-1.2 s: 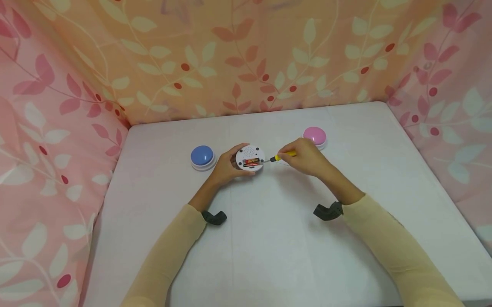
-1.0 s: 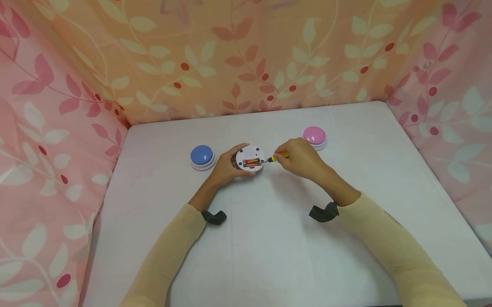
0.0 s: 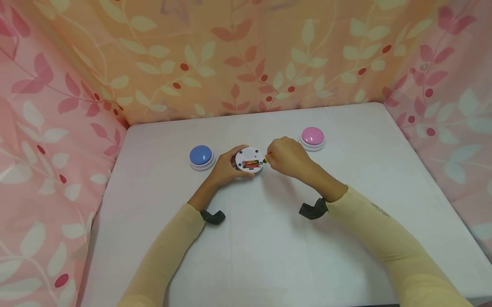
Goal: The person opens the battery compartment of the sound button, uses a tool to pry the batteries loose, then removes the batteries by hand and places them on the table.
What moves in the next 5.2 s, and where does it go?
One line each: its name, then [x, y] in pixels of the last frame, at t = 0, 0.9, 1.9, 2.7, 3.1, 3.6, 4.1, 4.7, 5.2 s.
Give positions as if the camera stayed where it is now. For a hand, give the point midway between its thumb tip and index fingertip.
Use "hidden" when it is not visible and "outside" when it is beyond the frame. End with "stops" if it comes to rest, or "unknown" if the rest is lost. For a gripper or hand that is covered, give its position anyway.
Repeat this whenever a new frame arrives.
yellow-handled screwdriver: [266, 160] [264, 162] [273, 161] [277, 161] [267, 160] [275, 159] [279, 160] stops
right hand: [266, 157] [265, 160] [270, 160] [274, 160] [264, 159] [272, 157] [277, 157] stops

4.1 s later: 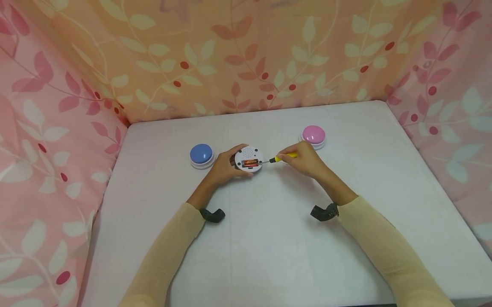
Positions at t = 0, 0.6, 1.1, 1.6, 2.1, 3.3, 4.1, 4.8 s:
yellow-handled screwdriver: [279, 159] [280, 159] [280, 160] [279, 158] [277, 160] [291, 154] [304, 156] [305, 160]
right hand: [277, 156] [279, 157] [279, 157] [278, 156] [274, 158] [292, 153] [308, 156] [309, 162]

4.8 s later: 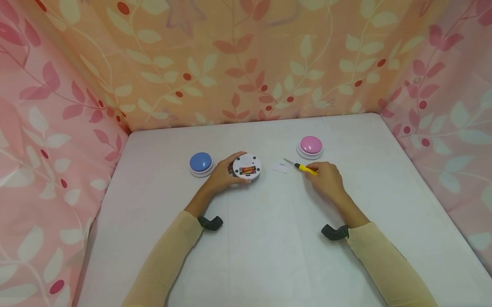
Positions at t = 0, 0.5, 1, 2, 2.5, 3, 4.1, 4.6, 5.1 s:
right hand: [306, 170] [305, 175] [304, 175] [294, 163] [271, 164] [260, 166] [254, 168] stops

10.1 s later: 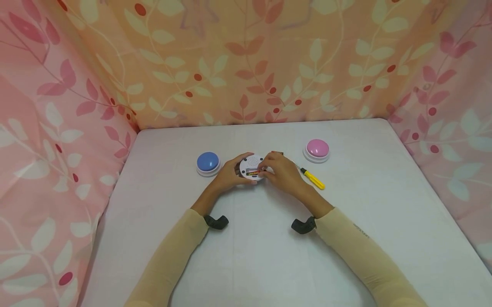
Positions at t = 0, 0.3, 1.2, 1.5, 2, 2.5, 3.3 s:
orange battery: [254, 173] [255, 173] [255, 172] [259, 168] [269, 158] [275, 155] [279, 156]
right hand: [258, 173] [257, 173] [259, 172] [263, 168] [274, 158] [279, 155] [283, 156]

